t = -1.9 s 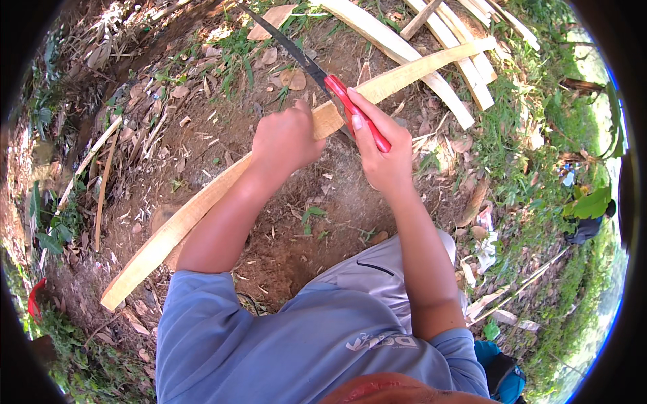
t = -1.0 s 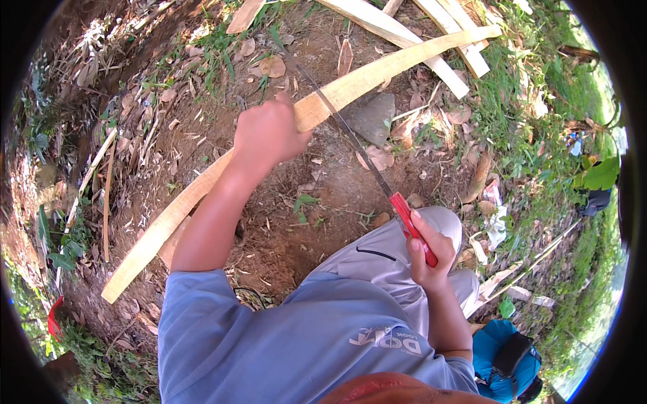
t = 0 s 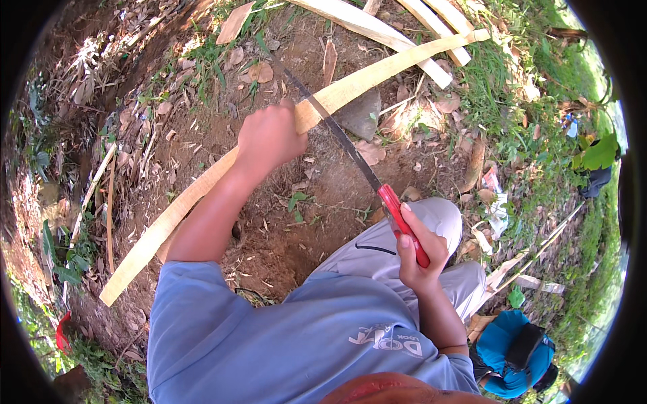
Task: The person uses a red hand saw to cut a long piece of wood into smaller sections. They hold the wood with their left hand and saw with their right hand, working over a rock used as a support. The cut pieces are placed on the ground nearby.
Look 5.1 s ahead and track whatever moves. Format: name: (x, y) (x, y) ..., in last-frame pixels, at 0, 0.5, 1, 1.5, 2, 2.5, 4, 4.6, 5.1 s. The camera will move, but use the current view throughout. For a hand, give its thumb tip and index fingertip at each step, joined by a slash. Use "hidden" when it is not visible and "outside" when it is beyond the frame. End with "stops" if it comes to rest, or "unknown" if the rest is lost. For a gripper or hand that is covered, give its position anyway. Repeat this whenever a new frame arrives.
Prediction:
red-handled hand saw: (368, 173) (373, 163) (310, 83) (378, 194) (321, 94) (371, 183) (321, 89) (365, 204) (358, 187)
long wooden plank with bark on one side: (305, 115) (304, 115) (311, 121) (308, 119) (308, 119) (308, 118) (317, 123) (310, 127) (304, 111)
left hand: (297, 135)/(282, 120) (297, 134)/(284, 120) (303, 137)/(291, 124) (300, 136)/(290, 124) (300, 135)/(290, 123) (301, 137)/(291, 125) (305, 139)/(294, 126) (300, 143)/(293, 135) (295, 126)/(286, 118)
right hand: (402, 236)/(403, 210) (410, 219)/(410, 185) (345, 122)/(343, 98) (411, 253)/(412, 228) (357, 145)/(357, 121) (398, 237)/(401, 211) (345, 130)/(349, 101) (383, 258)/(385, 231) (377, 241)/(382, 215)

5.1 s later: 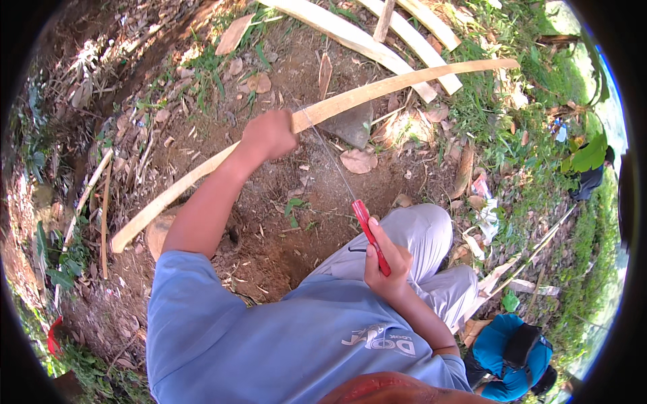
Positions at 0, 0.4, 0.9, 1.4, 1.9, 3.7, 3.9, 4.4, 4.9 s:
red-handled hand saw: (351, 192) (365, 163) (366, 171) (395, 150) (464, 199) (346, 125) (377, 181) (327, 93) (389, 194)
long wooden plank with bark on one side: (299, 121) (309, 107) (299, 118) (323, 104) (323, 104) (305, 112) stops
gray rock: (349, 122) (349, 122) (349, 122) (348, 121) (381, 108) (397, 94) stops
left hand: (290, 136)/(282, 128) (299, 119)/(290, 114) (276, 139)/(268, 114) (361, 152)/(313, 120) (380, 131)/(350, 93) (297, 128)/(289, 116) stops
right hand: (370, 243)/(375, 217) (386, 211)/(391, 186) (382, 219)/(388, 195) (416, 219)/(425, 191) (470, 256)/(476, 235) (374, 173)/(376, 146) (404, 238)/(407, 211) (356, 136)/(357, 111) (414, 255)/(421, 228)

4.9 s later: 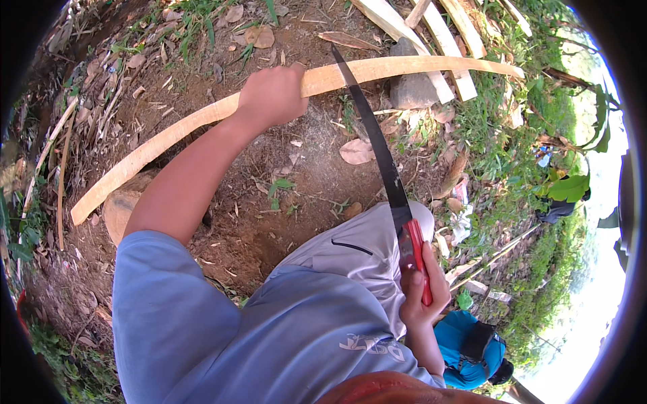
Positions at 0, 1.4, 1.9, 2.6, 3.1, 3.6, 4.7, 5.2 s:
red-handled hand saw: (395, 194) (348, 52) (390, 201) (382, 199) (349, 55) (383, 194) (350, 74) (381, 206)
right hand: (412, 264)/(422, 236) (364, 100)/(371, 75) (406, 267)/(414, 242) (391, 263)/(401, 241) (366, 104)/(375, 77) (394, 253)/(403, 229) (365, 137)/(373, 109) (393, 272)/(402, 250)

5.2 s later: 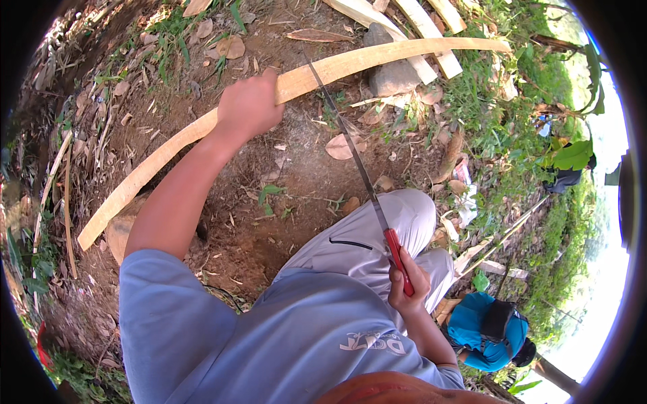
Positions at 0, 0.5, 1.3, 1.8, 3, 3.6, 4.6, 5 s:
red-handled hand saw: (374, 200) (335, 96) (318, 57) (365, 179) (320, 69) (374, 197) (359, 170) (355, 164)
right hand: (394, 266)/(401, 242) (356, 154)/(362, 126) (342, 116)/(347, 87) (385, 238)/(390, 215) (343, 122)/(348, 91) (394, 265)/(401, 240) (374, 227)/(380, 195) (366, 221)/(376, 187)

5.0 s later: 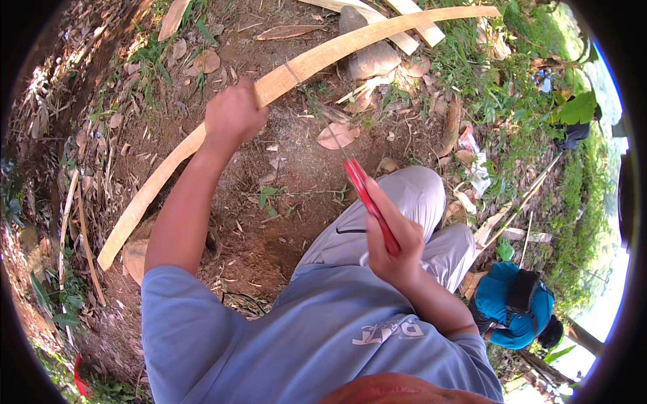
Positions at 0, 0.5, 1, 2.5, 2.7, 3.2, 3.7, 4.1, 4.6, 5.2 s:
red-handled hand saw: (344, 156) (355, 158) (338, 137) (300, 67) (359, 152) (306, 62) (369, 159) (305, 57) (352, 152) (297, 56)
long wooden plank with bark on one side: (266, 90) (266, 90) (271, 83) (280, 82) (279, 79) (283, 73) (285, 72) (287, 69) (285, 72) (276, 79)
left hand: (257, 107)/(244, 95) (249, 110)/(239, 94) (263, 103)/(249, 89) (267, 103)/(255, 90) (269, 99)/(258, 88) (270, 98)/(265, 94) (273, 96)/(265, 94) (275, 94)/(266, 92) (271, 97)/(266, 93) (274, 92)/(258, 87)
right hand: (365, 212)/(369, 176) (364, 215)/(375, 176) (360, 194)/(363, 162) (340, 121)/(339, 88) (387, 209)/(390, 183) (346, 105)/(345, 78) (389, 185)/(390, 158) (342, 93)/(342, 70) (381, 193)/(381, 164) (326, 109)/(325, 79)

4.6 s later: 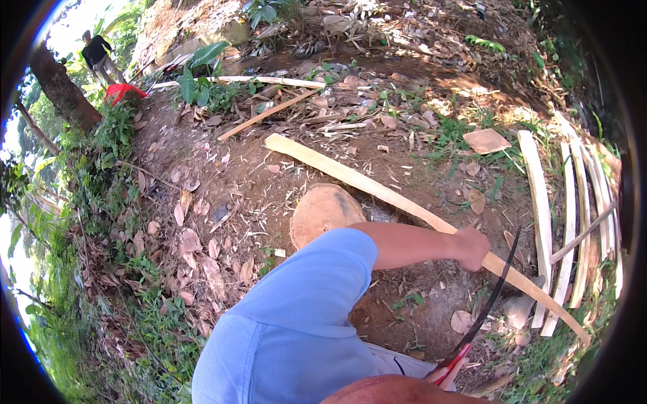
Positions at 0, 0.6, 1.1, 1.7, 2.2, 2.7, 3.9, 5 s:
red-handled hand saw: (469, 335) (511, 269) (431, 382) (448, 382) (471, 371) (486, 360) (495, 328) (504, 301)
long wooden plank with bark on one side: (491, 263) (484, 259) (484, 251) (484, 253) (496, 235) (505, 240) (489, 254) (488, 254)
left hand: (473, 263)/(472, 257) (477, 263)/(473, 249) (479, 260)/(472, 245) (476, 261)/(470, 241) (483, 242)/(489, 222) (490, 250)/(489, 229) (480, 265)/(476, 247) (477, 260)/(477, 246)
right hand: (451, 367)/(470, 355) (487, 305)/(503, 293) outside outside outside (449, 393)/(471, 387) (473, 372)/(491, 359) (491, 338)/(506, 324)

